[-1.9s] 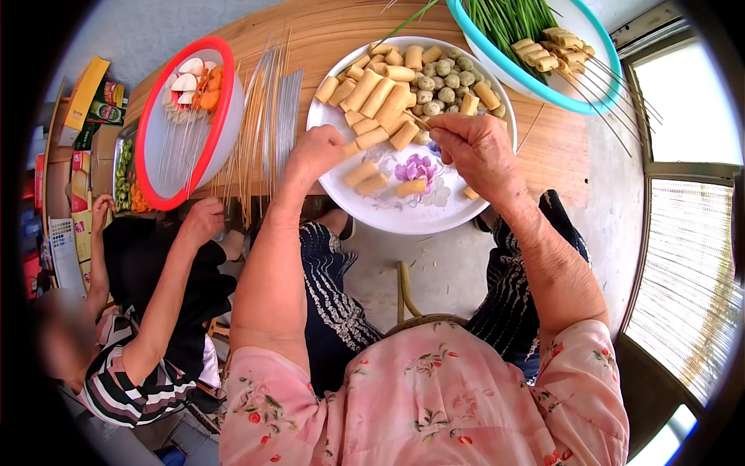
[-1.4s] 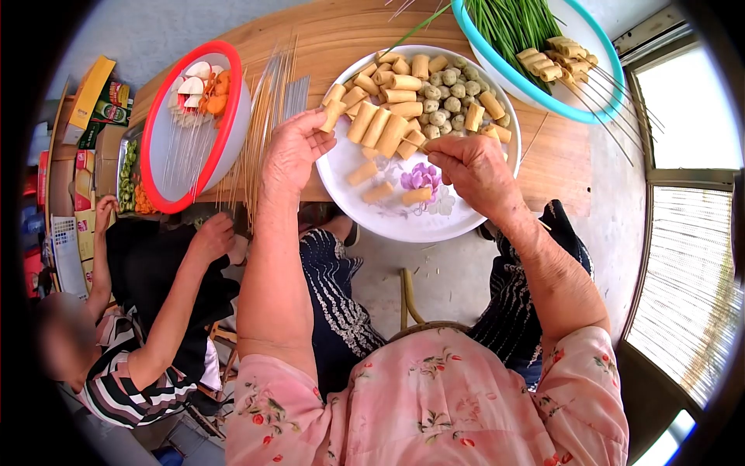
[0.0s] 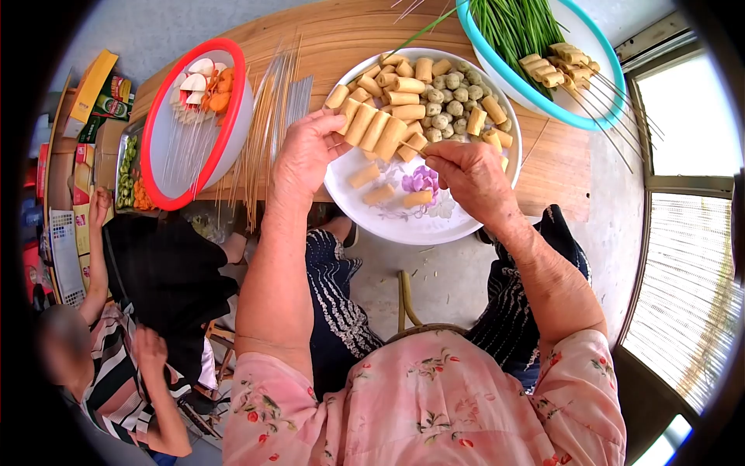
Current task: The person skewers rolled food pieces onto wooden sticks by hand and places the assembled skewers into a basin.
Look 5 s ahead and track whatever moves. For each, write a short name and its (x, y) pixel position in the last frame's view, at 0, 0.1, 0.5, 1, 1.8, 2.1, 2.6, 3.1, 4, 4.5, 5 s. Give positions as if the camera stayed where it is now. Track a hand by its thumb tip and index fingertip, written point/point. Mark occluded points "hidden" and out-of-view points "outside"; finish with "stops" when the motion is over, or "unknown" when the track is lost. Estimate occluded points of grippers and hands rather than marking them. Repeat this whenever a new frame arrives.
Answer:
wooden skewer with rolls: (413, 149) (413, 148) (408, 145) (409, 145) (469, 118) (587, 93) (590, 88) (608, 109) stops
tan food roll: (346, 114) (346, 113) (342, 105) (351, 107) (391, 70) (546, 30) (558, 50) hidden hidden hidden hidden
left hand: (340, 116)/(349, 109) (343, 117)/(349, 109) (332, 99)/(344, 97) (340, 102)/(351, 99) (335, 84)/(349, 82) (352, 85)/(359, 82) (363, 84)/(369, 83) (302, 110)/(308, 110) (279, 133)/(288, 127) (273, 141)/(279, 139) (282, 176)/(288, 162)
right hand: (435, 163)/(430, 159) (434, 162)/(429, 159) (430, 159)/(426, 161) (427, 159)/(420, 161) (518, 154)/(517, 144) (611, 119)/(610, 116) (610, 113)/(607, 112) (607, 201)/(618, 166) unknown

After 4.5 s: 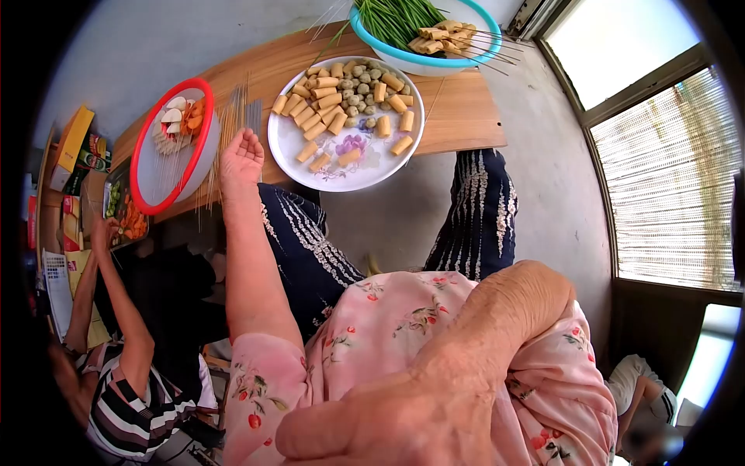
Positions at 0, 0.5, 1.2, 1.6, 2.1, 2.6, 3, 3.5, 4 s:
tan food roll: (400, 146) (400, 146) (400, 146) (391, 160) (339, 176) hidden hidden hidden hidden
tan food roll: (383, 126) (383, 126) (383, 126) (379, 135) (332, 141) hidden hidden hidden hidden
tan food roll: (392, 82) (392, 82) (392, 82) (392, 82) (392, 82) (390, 81) (388, 81) (351, 98) hidden
left hand: (239, 132)/(243, 131) (247, 140)/(250, 132) (358, 189)/(358, 187) (360, 182)/(361, 181) (345, 180)/(335, 174) (325, 172)/(302, 173) (317, 170)/(288, 163) (307, 153)/(291, 141) (296, 177)/(285, 170)
right hand: outside (373, 211)/(372, 209) (400, 108)/(402, 97) (392, 127)/(397, 116) (340, 152)/(340, 143) (373, 92)/(382, 75) (388, 90)/(392, 82) (352, 108)/(359, 96) (391, 143)/(395, 121)

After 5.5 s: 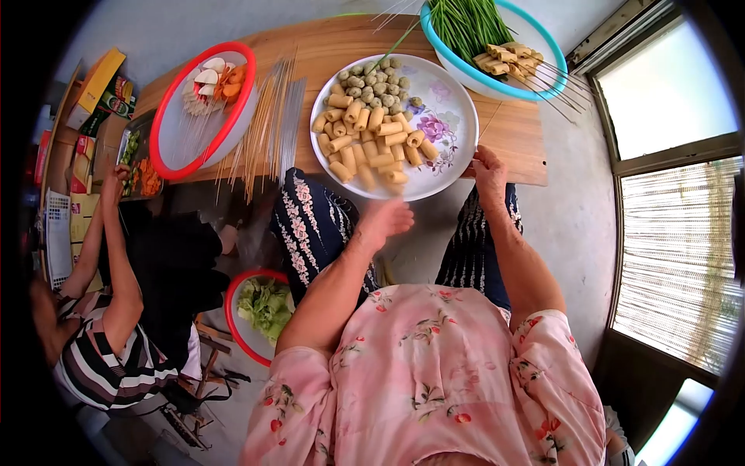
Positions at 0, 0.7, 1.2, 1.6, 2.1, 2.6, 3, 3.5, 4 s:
wooden skewer: hidden hidden (270, 134) (364, 108) (491, 181) (438, 213) (425, 229) (424, 229) (419, 221)
tan food roll: hidden hidden hidden hidden (398, 168) (396, 173) (378, 169) (381, 176) (388, 179)
left hand: (400, 196)/(405, 208) (254, 192)/(257, 197) (260, 181)/(264, 184) (326, 191)/(332, 196) (402, 177)/(393, 162) (393, 177)/(390, 172) (369, 169)/(373, 164) (374, 175)/(378, 170) (383, 175)/(384, 173)
right hand: (472, 161)/(473, 146) (457, 211)/(455, 203) (458, 214)/(454, 208) (430, 196)/(422, 189) (486, 193)/(480, 178) (455, 252)/(449, 238) (444, 262)/(440, 250) (443, 261)/(440, 249) (434, 248)/(430, 232)

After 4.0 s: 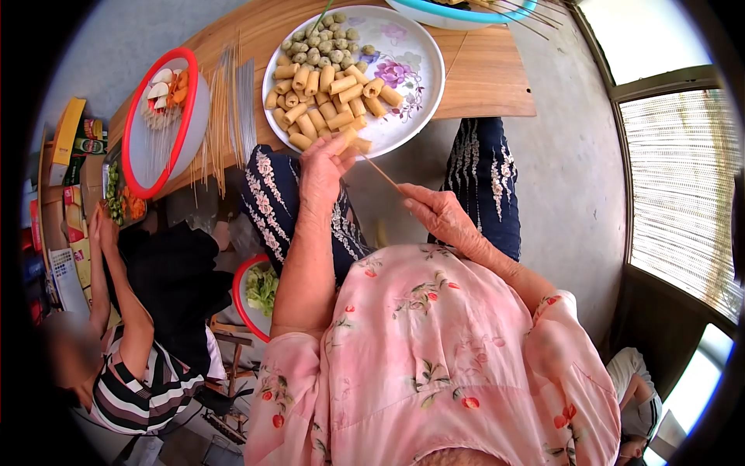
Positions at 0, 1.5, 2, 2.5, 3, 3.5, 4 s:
wooden skewer: (387, 177) (391, 165) (390, 166) (386, 168) (387, 169) (384, 164) (398, 161)
tan food roll: (347, 139) (378, 152) (375, 153) (370, 154) (371, 156) (367, 150) (386, 148)
tan food roll: hidden (349, 117) (344, 123) (344, 123) (347, 126) (358, 136) (377, 137)
left hand: (340, 136)/(343, 133) (344, 126)/(334, 110) (342, 127)/(340, 121) (340, 128)/(339, 122) (342, 132)/(342, 126) (355, 144)/(359, 137) (339, 132)/(333, 124)
right hand: (408, 204)/(403, 187) (407, 190)/(402, 175) (406, 190)/(401, 175) (403, 192)/(398, 176) (402, 192)/(397, 177) (399, 186)/(393, 170) (406, 179)/(402, 164)

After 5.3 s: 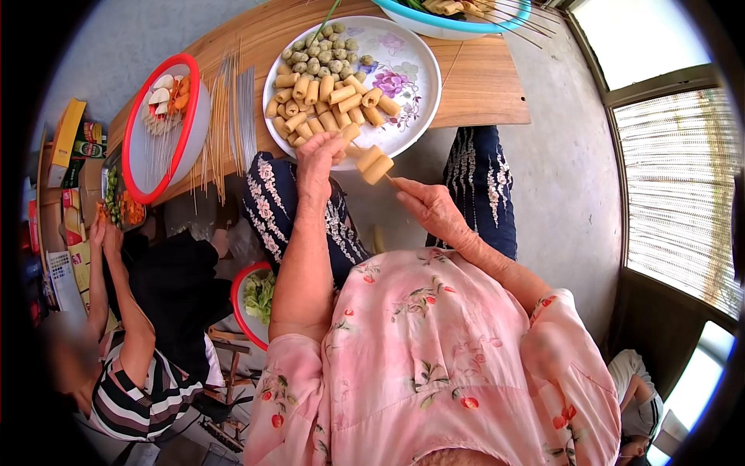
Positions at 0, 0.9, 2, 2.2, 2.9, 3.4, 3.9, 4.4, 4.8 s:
wooden skewer: (388, 178) (400, 167) (397, 183) (397, 183) (396, 182) (396, 178) (436, 124) (478, 15) (474, 14)
tan food roll: (377, 169) (391, 158) (389, 177) (389, 177) (387, 175) (382, 168) (401, 107) outside outside
tan food roll: (368, 158) (383, 147) (379, 166) (379, 167) (378, 165) (372, 158) (385, 100) outside outside
tan food roll: (348, 134) (375, 137) (370, 157) (369, 157) (368, 154) (360, 149) (372, 92) outside outside
tan food roll: hidden hidden (348, 137) (348, 137) (358, 141) (350, 142) (359, 86) outside outside
right hand: (402, 197)/(395, 181) (408, 184)/(404, 169) (410, 201)/(404, 185) (409, 201)/(404, 185) (407, 199)/(402, 185) (411, 196)/(407, 180) (472, 154)/(468, 141) (500, 30)/(494, 28) (487, 24)/(484, 26)

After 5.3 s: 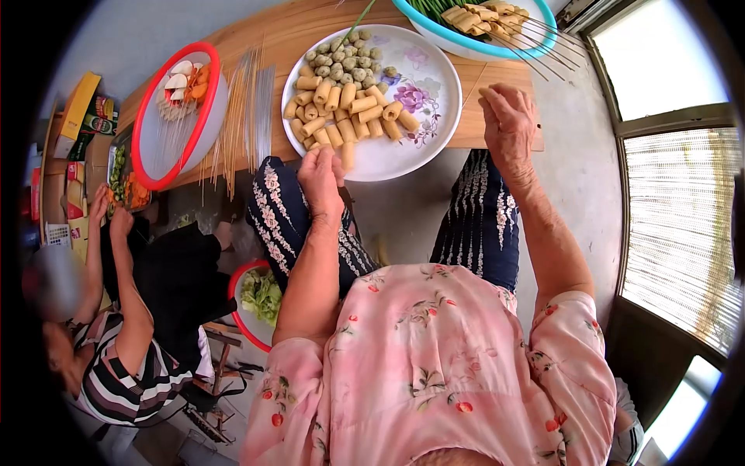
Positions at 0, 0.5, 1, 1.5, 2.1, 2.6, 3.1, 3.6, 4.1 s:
wooden skewer: hidden hidden hidden (244, 127) (451, 166) (433, 137) (399, 191) stops
tan food roll: (348, 155) (348, 155) (348, 155) (348, 155) (348, 155) (351, 151) (346, 150) (348, 151) (372, 164)
left hand: (327, 147)/(331, 149) (281, 169)/(271, 170) (248, 171)/(252, 180) (242, 172)/(248, 172) (368, 185)/(367, 192) (355, 161)/(343, 157) (340, 149)/(341, 146) (339, 150)/(340, 148) (365, 164)/(369, 162)
right hand: (483, 101)/(485, 91) (450, 196)/(449, 190) (447, 193)/(448, 188) (449, 194)/(449, 188) (431, 166)/(417, 160) (443, 193)/(443, 170) (427, 222)/(423, 208) (428, 222)/(425, 211) (415, 213)/(408, 198)

